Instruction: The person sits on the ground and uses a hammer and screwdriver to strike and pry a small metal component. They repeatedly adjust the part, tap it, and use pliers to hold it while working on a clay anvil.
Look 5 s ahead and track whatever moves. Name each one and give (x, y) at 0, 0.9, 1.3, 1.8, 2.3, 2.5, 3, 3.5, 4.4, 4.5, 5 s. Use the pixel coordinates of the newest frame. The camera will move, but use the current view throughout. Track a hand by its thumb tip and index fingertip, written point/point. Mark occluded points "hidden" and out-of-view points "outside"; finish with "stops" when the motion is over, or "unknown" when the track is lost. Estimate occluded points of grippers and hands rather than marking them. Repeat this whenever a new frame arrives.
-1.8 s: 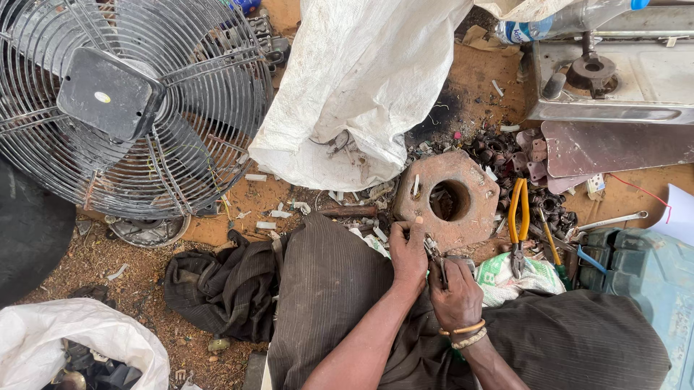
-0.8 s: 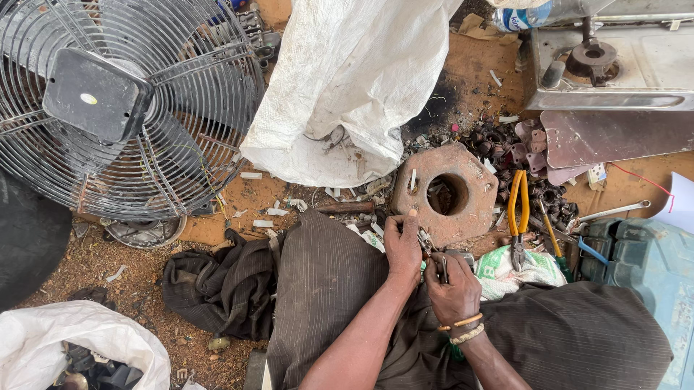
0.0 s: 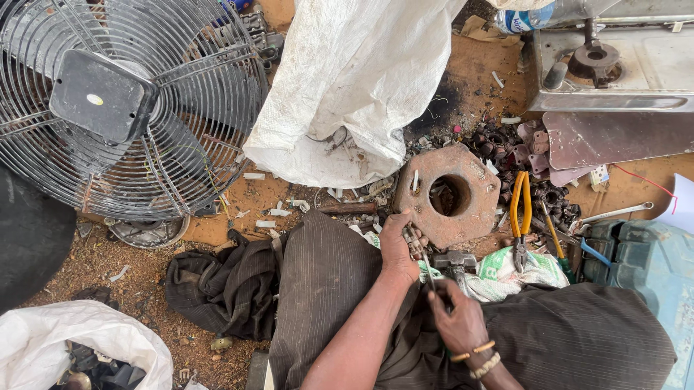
green-handled screwdriver: (439, 303) (447, 329) (446, 330) (443, 328) (474, 321) (482, 313) (495, 322) (500, 317) (464, 320) (462, 319) (498, 331)
small metal component: (415, 241) (408, 237) (412, 239) (416, 239) (443, 253) (475, 273) (499, 274) (508, 279) (448, 268) (433, 271) (435, 270)
left hand: (410, 202)/(407, 214) (399, 204)/(406, 216) (405, 209)/(411, 218) (409, 209)/(415, 218) (446, 220)/(451, 219) (471, 223)/(486, 231) (497, 293)/(497, 280) (491, 300)/(485, 291) (258, 318)/(254, 312) (374, 300)/(356, 266) (422, 239)/(441, 251)
right hand: (433, 296)/(435, 291) (435, 304)/(427, 304) (434, 304)/(430, 300) (420, 307)/(433, 302) (474, 273)/(464, 264) (481, 265)/(467, 265) (511, 265)/(493, 280) (529, 271)/(504, 281) (474, 247)/(447, 274) (463, 254)/(439, 292) (491, 275)/(463, 279)

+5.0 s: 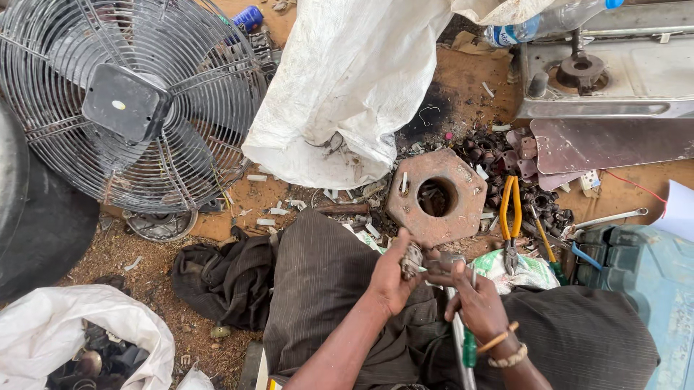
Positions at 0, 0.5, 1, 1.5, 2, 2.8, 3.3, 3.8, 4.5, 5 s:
green-handled screwdriver: (471, 320) (464, 305) (457, 281) (433, 312) (415, 310) (409, 301) (416, 292) (422, 325) (431, 350) (425, 342)
small metal component: (413, 261) (388, 233) (393, 224) (373, 225) (367, 225) (364, 221) (362, 222) (380, 241) (402, 256) (403, 259)
left hand: (400, 232)/(420, 244) (381, 205)/(390, 210) (381, 206)/(386, 199) (353, 196)/(364, 207) (336, 195)/(354, 206) (346, 192)/(354, 204) (342, 195)/(351, 205) (368, 210)/(377, 224) (396, 228)/(400, 243) (398, 227)/(403, 243)
right hand: (464, 265)/(441, 271) (462, 319)/(469, 304) (462, 301)/(463, 284) (436, 323)/(436, 309) (419, 321)/(420, 309) (421, 301)/(406, 297) (427, 294)/(408, 300) (416, 309)/(406, 314) (434, 371)/(438, 356) (422, 340)/(411, 336)

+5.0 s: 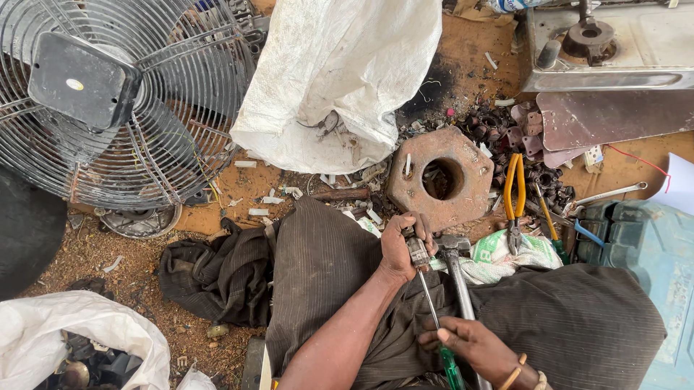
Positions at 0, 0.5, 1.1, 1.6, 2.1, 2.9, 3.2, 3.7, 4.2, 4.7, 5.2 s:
green-handled screwdriver: (439, 333) (442, 332) (449, 332) (454, 335) (449, 333) (458, 334) (459, 335) (462, 336) (463, 330) (461, 334) (465, 319)
left hand: (409, 216)/(415, 233) (415, 222)/(422, 237) (419, 226)/(426, 242) (417, 226)/(426, 242) (414, 225)/(423, 239) (420, 227)/(428, 243) (421, 228)/(428, 243) (418, 228)/(427, 241) (414, 225)/(421, 238) (416, 225)/(426, 240) (398, 222)/(409, 231)
right hand: (437, 333)/(422, 326) (429, 325)/(435, 326) (435, 314)/(431, 321) (432, 318)/(448, 313) (431, 301)/(428, 300) (433, 296)/(429, 299) (438, 312)/(431, 311) (443, 322)/(457, 320) (441, 304)/(438, 312) (437, 310)/(442, 309) (426, 288)/(430, 294)

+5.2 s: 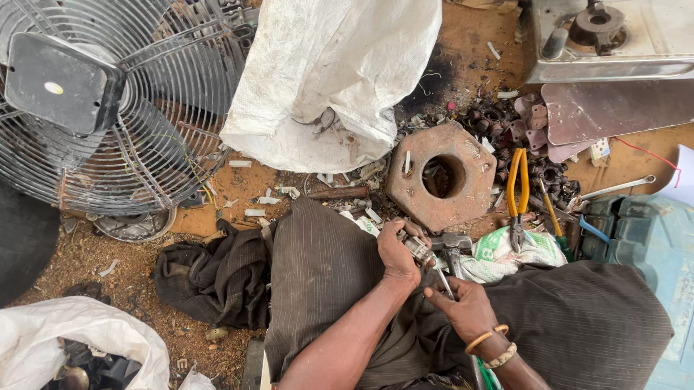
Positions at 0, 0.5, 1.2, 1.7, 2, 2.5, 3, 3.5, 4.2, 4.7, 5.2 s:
green-handled screwdriver: (466, 322) (455, 307) (477, 306) (373, 366) (494, 332) (487, 328) (490, 303) (426, 304) (425, 305) (437, 305) (427, 280)
small metal component: (418, 248) (419, 250) (398, 233) (395, 233) (394, 233) (399, 231) (380, 221) (375, 219) (374, 219) (375, 218) (364, 210)
left hand: (397, 223)/(408, 233) (399, 220)/(410, 231) (379, 197)/(390, 210) (380, 198)/(379, 213) (380, 195)/(387, 212) (379, 190)/(386, 212) (344, 186)/(365, 201) (337, 186)/(359, 200) (335, 187)/(357, 200) (348, 180)/(366, 197) (347, 177)/(358, 194)
right hand: (426, 290)/(431, 296) (427, 271)/(429, 270) (459, 269)/(459, 271) (322, 348)/(318, 333) (468, 299)/(460, 307) (478, 294)/(465, 305) (480, 332)/(489, 292) (427, 325)/(432, 300) (427, 325)/(432, 305) (440, 312)/(432, 298) (413, 267)/(401, 262)

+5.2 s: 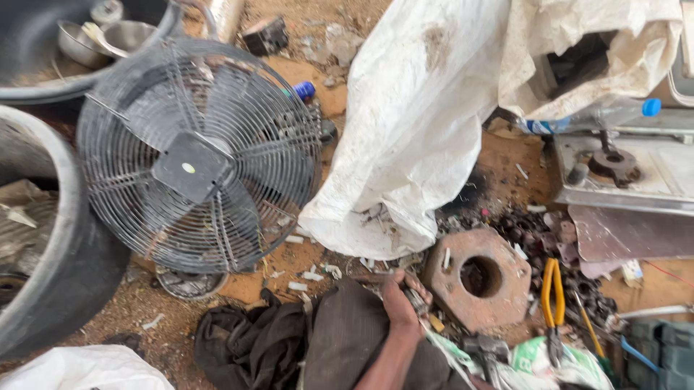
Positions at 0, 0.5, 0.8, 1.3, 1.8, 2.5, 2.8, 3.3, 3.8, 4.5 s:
green-handled screwdriver: (468, 381) outside (482, 389) outside outside outside outside outside outside outside
small metal component: (413, 298) (412, 297) (415, 299) (439, 316) (463, 346) stops
left hand: (399, 266)/(408, 282) (392, 266)/(403, 280) (393, 267)/(403, 281) (428, 281)/(438, 300) (458, 311)/(466, 329) (457, 307)/(467, 326) (455, 307)/(466, 326) stops
right hand: (455, 364)/(440, 357) outside/(465, 383) outside/(470, 388) outside outside outside outside outside outside outside

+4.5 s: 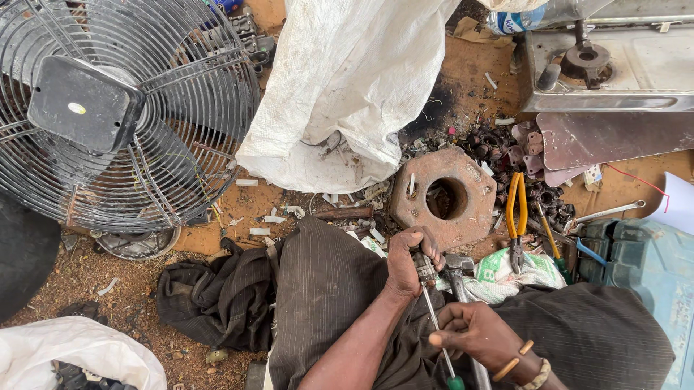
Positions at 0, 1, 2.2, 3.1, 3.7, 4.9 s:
green-handled screwdriver: (445, 352) (462, 346) (363, 368) (462, 305) (485, 330) (442, 324)
small metal component: (424, 269) (424, 265) hidden (436, 254) (405, 252) (387, 239)
left hand: (417, 233)/(425, 250) (412, 227)/(422, 244) (391, 212)/(392, 232) (424, 233)/(428, 228) (393, 213)/(403, 225) (361, 205)/(376, 219)
right hand: (431, 336)/(435, 334) (430, 322)/(440, 326) (330, 340)/(325, 324) (435, 271)/(435, 274) (448, 315)/(437, 305) (446, 347)/(451, 324)

